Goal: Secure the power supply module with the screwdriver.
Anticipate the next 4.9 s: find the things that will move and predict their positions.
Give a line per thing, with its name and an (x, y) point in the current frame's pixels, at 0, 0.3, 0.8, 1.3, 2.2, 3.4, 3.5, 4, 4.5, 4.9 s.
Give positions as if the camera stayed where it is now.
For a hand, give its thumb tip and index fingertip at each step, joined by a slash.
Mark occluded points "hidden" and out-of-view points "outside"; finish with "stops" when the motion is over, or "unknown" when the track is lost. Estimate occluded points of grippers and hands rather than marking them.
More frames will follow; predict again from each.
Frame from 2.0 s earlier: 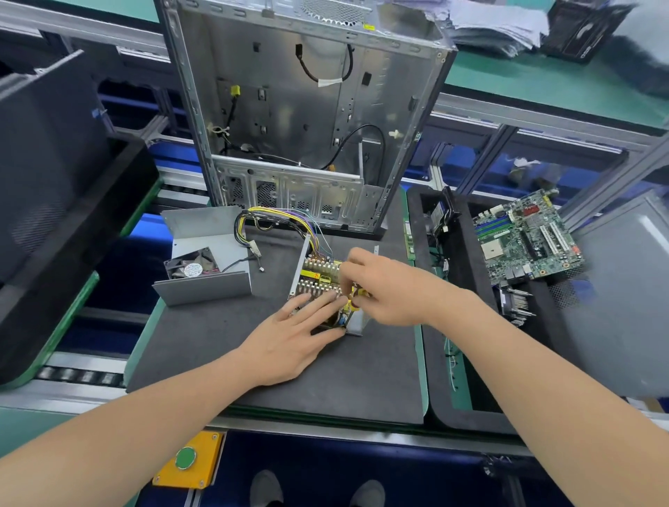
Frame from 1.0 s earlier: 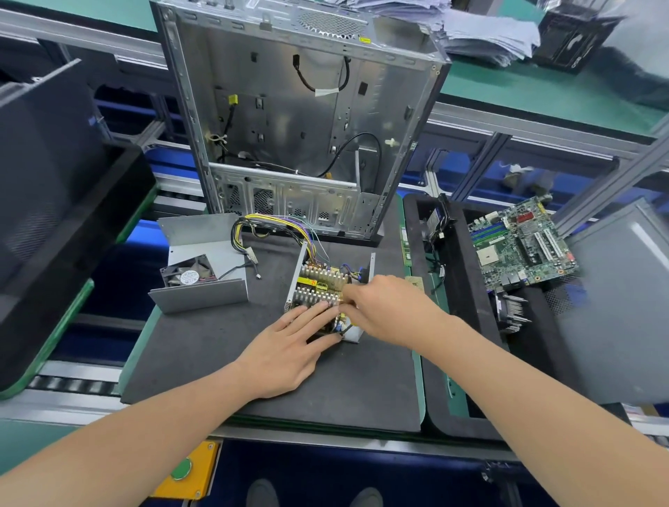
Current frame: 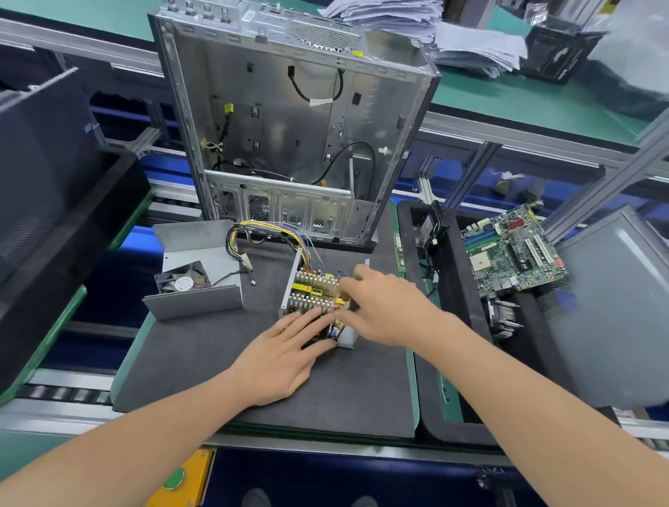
yellow and black screwdriver: (342, 301) (341, 319) hidden hidden (406, 285) (392, 294) (393, 296) (396, 268) (357, 241) (351, 237)
open power supply module with circuit board: (322, 295) (321, 295) (320, 295) (319, 295) (321, 308) (306, 312) stops
left hand: (311, 359)/(330, 334) (311, 358)/(329, 335) (311, 358)/(329, 335) (311, 359)/(329, 336) (289, 247)/(283, 252) (375, 283)/(376, 280) (377, 283)/(376, 281) (374, 249)/(370, 242) (320, 210)/(325, 213) (313, 214)/(316, 220)
right hand: (335, 311)/(351, 301) (353, 309)/(346, 314) (346, 321)/(344, 323) (344, 310)/(337, 310) (403, 297)/(412, 279) (391, 287)/(395, 278) (392, 287)/(396, 279) (394, 267)/(390, 256) (359, 249)/(349, 234) (353, 243)/(342, 231)

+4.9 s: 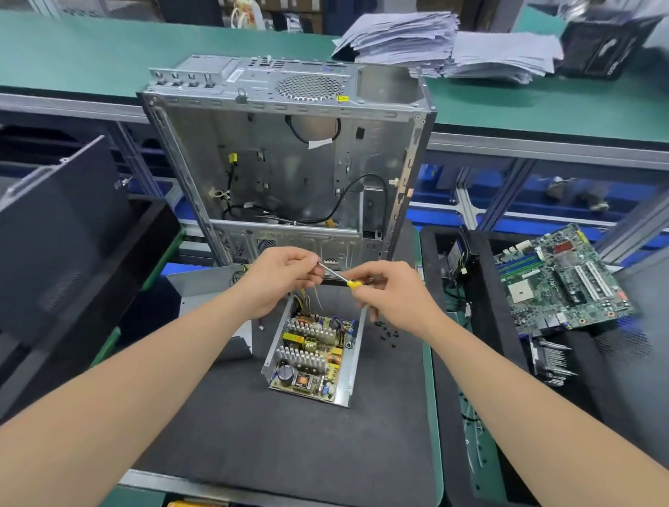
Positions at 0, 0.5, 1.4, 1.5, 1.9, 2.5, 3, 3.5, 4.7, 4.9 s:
yellow and black screwdriver: (354, 283) (364, 285) (362, 287) (364, 286) (385, 275) (330, 324) (314, 330) (303, 337) hidden hidden
open power supply module with circuit board: (314, 354) (314, 354) (318, 357) (318, 356) (330, 329) (328, 330) (320, 342) (320, 346) (317, 333) (317, 322)
small black screw: (318, 262) (324, 259) (330, 289) (331, 287) (350, 274) hidden hidden hidden hidden hidden
left hand: (315, 259)/(320, 264) (310, 249)/(322, 256) (295, 300)/(290, 294) (294, 299)/(290, 298) (299, 277)/(294, 274) (294, 378)/(288, 362) (297, 370)/(289, 364) stops
right hand: (357, 289)/(345, 277) (363, 285)/(351, 276) (369, 286)/(368, 284) (372, 284)/(370, 284) (391, 273)/(389, 272) (334, 324)/(330, 320) (307, 336)/(303, 336) (298, 342)/(292, 344) (294, 345)/(291, 351) (295, 351)/(293, 358)

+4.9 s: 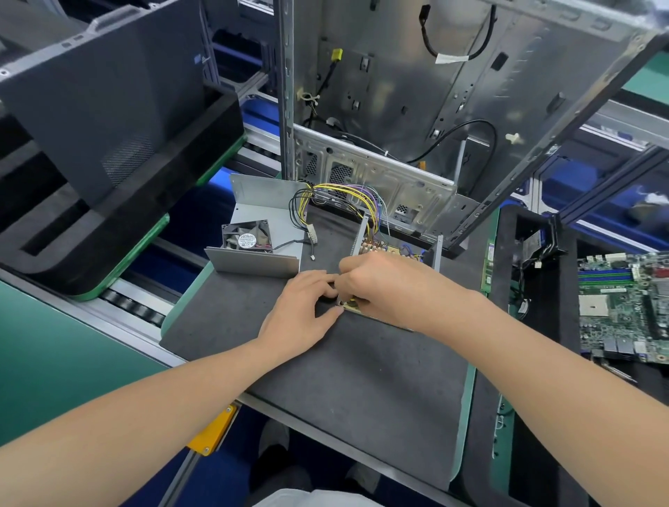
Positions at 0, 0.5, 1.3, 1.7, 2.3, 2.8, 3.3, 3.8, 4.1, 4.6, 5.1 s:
yellow and black screwdriver: hidden (365, 289) hidden hidden hidden (381, 300) (407, 284) (401, 296) (397, 299) stops
open power supply module with circuit board: (376, 270) (373, 289) (389, 266) (387, 267) (391, 269) (378, 277) stops
left hand: (338, 308)/(333, 301) (338, 309)/(334, 301) (339, 307)/(333, 303) (338, 310)/(333, 302) (336, 307)/(342, 294) (339, 310)/(334, 302) (339, 311)/(333, 303) (346, 323)/(343, 313) (343, 318)/(341, 314) (340, 319)/(339, 313) (337, 320)/(339, 313)
right hand: (354, 291)/(349, 297) (358, 296)/(354, 293) (343, 276)/(354, 271) (357, 286)/(358, 281) (359, 302)/(334, 291) (386, 281)/(395, 288) (402, 286)/(406, 285) (399, 296)/(400, 295) (395, 298)/(399, 296) (386, 291)/(390, 291) (386, 292)/(391, 293)

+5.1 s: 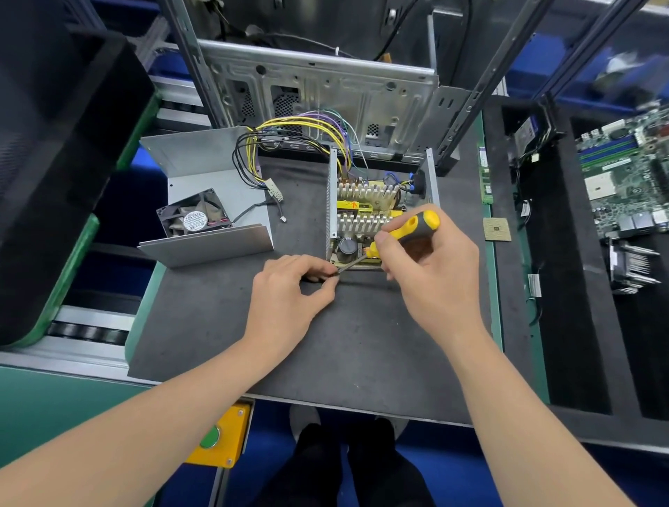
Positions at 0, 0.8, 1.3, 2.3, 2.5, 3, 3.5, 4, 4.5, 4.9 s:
yellow and black screwdriver: (394, 237) (392, 239) (391, 234) (388, 224) (389, 225) (390, 224) (397, 220) (399, 221) (379, 216) (368, 216)
small black screw: (337, 273) (336, 275) (338, 274) (342, 283) (345, 284) (346, 284) (335, 270) (338, 271) (335, 266) (329, 262)
left hand: (332, 283)/(332, 274) (333, 283)/(333, 274) (334, 282)/(335, 272) (325, 274)/(320, 254) (328, 274)/(323, 257) (328, 271)/(321, 264) (315, 282)/(314, 268) (335, 276)/(330, 271) (334, 273)/(329, 268) (333, 276)/(316, 258)
right hand: (383, 234)/(389, 234) (380, 237)/(389, 236) (373, 228)/(385, 240) (378, 232)/(367, 216) (378, 233)/(367, 220) (379, 230)/(367, 219) (379, 219)/(373, 223) (381, 220)/(377, 224) (381, 199)/(388, 180) (361, 211)/(366, 191)

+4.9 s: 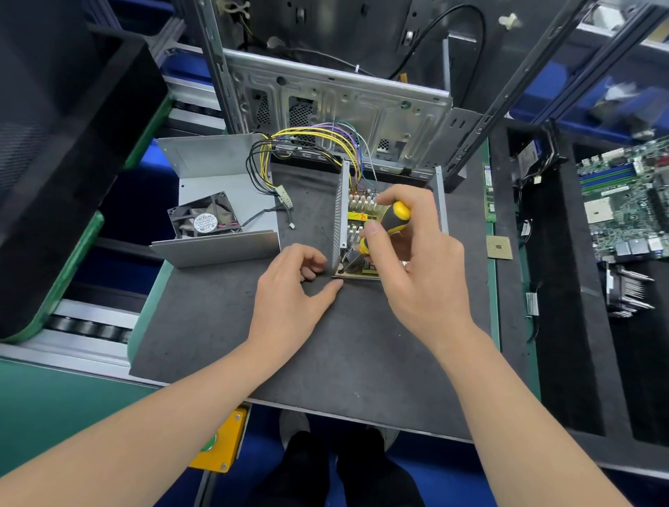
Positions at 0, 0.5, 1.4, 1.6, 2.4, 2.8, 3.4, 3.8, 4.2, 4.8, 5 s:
yellow and black screwdriver: (380, 229) (374, 234) (361, 237) (354, 233) (357, 248) (356, 250) (356, 254) (357, 257) (360, 255) (363, 252) hidden
open power supply module with circuit board: (373, 225) (373, 225) (384, 215) (383, 214) (387, 225) (387, 217) stops
left hand: (339, 284)/(323, 266) (336, 282)/(328, 262) (340, 276)/(328, 275) (341, 276)/(329, 273) (343, 275)/(329, 277) stops
right hand: (373, 224)/(380, 205) (365, 232)/(371, 211) (344, 243)/(340, 222) (354, 241)/(344, 226) (348, 206)/(379, 214) (368, 251)/(349, 251) (373, 245)/(355, 233) (346, 229)/(366, 228) (392, 248)/(370, 250) (361, 251)/(365, 240) (383, 250)/(356, 256)

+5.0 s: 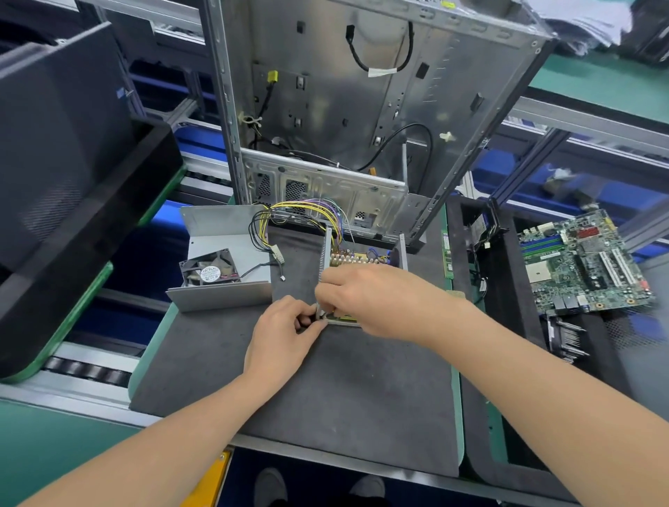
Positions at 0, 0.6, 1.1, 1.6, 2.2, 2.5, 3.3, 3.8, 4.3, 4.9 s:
yellow and black screwdriver: hidden hidden hidden hidden hidden (339, 297) (419, 245) (428, 238) (418, 253) (420, 255)
open power supply module with circuit board: (361, 271) (361, 269) (361, 272) (361, 270) (361, 273) (361, 275) (363, 288) (359, 300) (358, 312) (356, 313)
left hand: (323, 324)/(316, 322) (322, 323)/(313, 326) (321, 321)/(313, 325) (322, 321)/(311, 324) (321, 320)/(313, 320) (314, 324)/(316, 319) (330, 247)/(328, 238) (331, 253)/(336, 250) (356, 233)/(357, 250) (356, 235)/(356, 240)
right hand: (355, 298)/(334, 303) (356, 298)/(330, 301) (317, 284)/(336, 280) (334, 295)/(319, 299) (339, 292)/(331, 293) (342, 297)/(334, 296) (431, 246)/(418, 244) (417, 246)/(428, 260) (406, 263)/(414, 273) (407, 264)/(425, 274)

